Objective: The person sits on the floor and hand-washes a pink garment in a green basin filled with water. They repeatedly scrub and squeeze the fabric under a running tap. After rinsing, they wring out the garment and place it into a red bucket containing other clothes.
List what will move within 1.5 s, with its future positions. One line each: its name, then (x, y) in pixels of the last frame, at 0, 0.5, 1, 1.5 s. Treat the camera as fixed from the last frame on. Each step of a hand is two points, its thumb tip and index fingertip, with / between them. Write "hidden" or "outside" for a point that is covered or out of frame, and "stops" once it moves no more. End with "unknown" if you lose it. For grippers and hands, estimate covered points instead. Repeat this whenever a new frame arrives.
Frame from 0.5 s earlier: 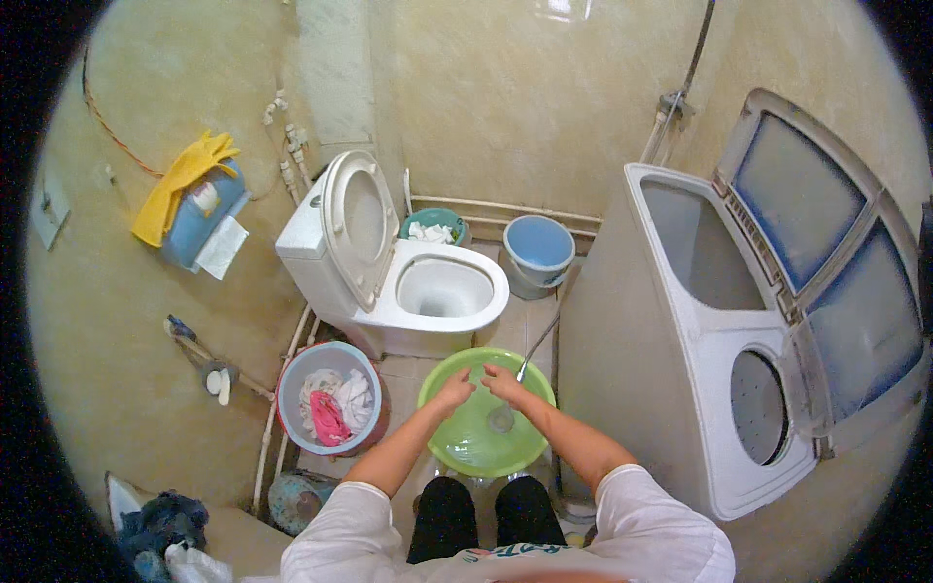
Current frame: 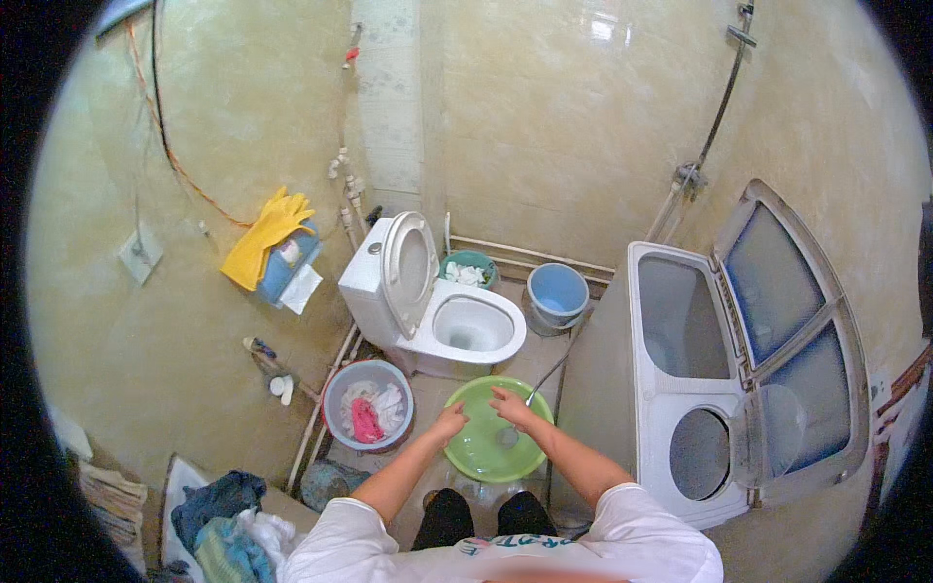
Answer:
left hand: (469, 419)/(464, 403) (426, 431)/(417, 414) (367, 474)/(359, 455) (301, 511)/(285, 496)
right hand: (489, 403)/(492, 388) (471, 414)/(473, 397) (418, 431)/(415, 416) (318, 468)/(310, 454)

